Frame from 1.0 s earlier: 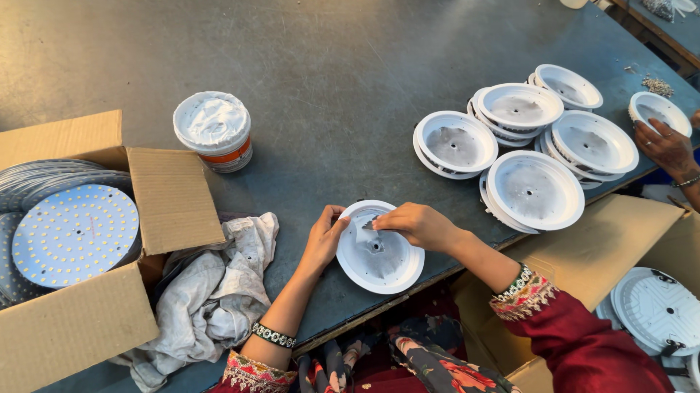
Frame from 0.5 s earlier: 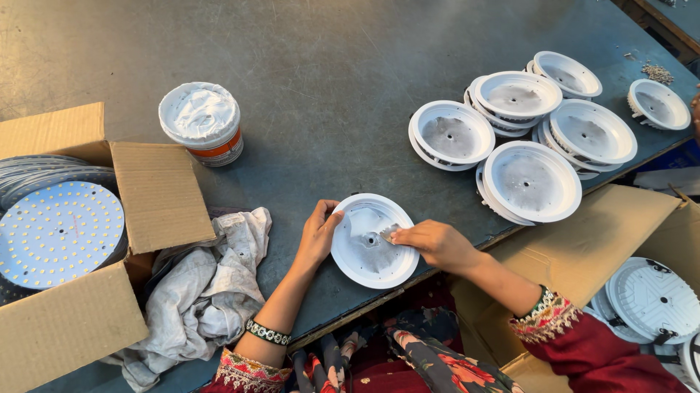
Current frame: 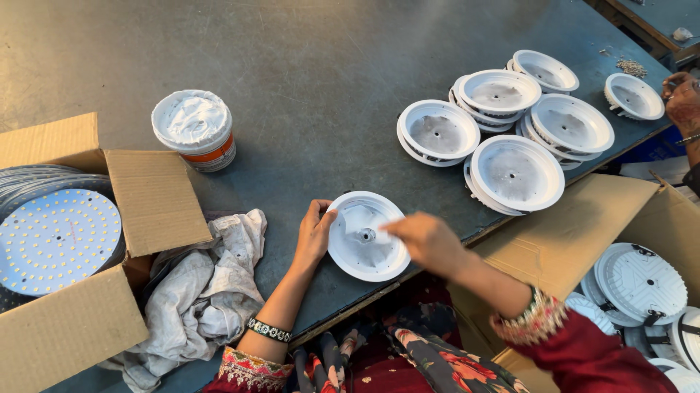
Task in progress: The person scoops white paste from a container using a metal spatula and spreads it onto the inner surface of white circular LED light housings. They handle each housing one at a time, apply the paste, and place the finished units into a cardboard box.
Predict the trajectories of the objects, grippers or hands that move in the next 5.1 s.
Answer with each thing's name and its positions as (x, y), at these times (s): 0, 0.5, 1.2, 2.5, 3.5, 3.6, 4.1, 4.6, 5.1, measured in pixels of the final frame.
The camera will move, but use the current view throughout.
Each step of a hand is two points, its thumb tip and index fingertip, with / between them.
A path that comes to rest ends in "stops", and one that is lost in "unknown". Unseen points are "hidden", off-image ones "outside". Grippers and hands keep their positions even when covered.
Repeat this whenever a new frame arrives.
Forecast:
metal spatula: (381, 229) (376, 238) (354, 208) (346, 219) (311, 139) (266, 125) (195, 98) (232, 130) (265, 156)
paste tub with orange label: (195, 130) (195, 130) (195, 130) (195, 130) (195, 130) (195, 130) (200, 118) (236, 144) (252, 158)
white round light housing: (369, 236) (366, 236) (367, 235) (365, 235) (361, 213) stops
left hand: (333, 209)/(334, 208) (332, 211)/(333, 209) (328, 206)/(335, 203) (323, 205)/(331, 201) (306, 183)/(299, 176) (290, 173)/(283, 166) (243, 133)/(173, 130) (267, 168)/(206, 153) (284, 185)/(223, 163)
right hand: (392, 244)/(382, 235) (399, 246)/(383, 241) (353, 210)/(349, 204) (361, 224)/(346, 219) (331, 143)/(321, 133) (288, 125)/(275, 118) (199, 97)/(192, 96) (237, 128)/(228, 129) (279, 147)/(265, 153)

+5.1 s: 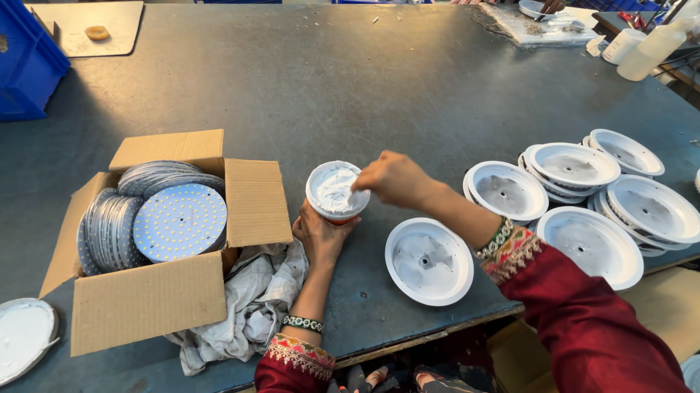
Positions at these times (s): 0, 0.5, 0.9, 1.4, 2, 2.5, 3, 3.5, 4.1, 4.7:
metal spatula: (353, 194) (332, 192) (328, 203) (367, 170) (465, 198) (432, 248) (418, 259) (409, 272) (436, 258) (428, 247)
left hand: (358, 222)/(313, 195) (358, 221)/(312, 195) (359, 221)/(312, 195) (358, 222)/(311, 195) (352, 246)/(309, 218) (401, 233)/(398, 235) (395, 228)/(400, 228) (393, 227)/(400, 226) (394, 227)/(401, 227) (397, 235)/(398, 231)
right hand: (366, 189)/(354, 192) (337, 191)/(330, 187) (332, 201)/(322, 195) (374, 162)/(369, 161) (475, 198)/(465, 190) (444, 252)/(432, 244) (431, 277)/(416, 265) (422, 288)/(408, 273) (460, 274)/(445, 263) (437, 255)/(428, 244)

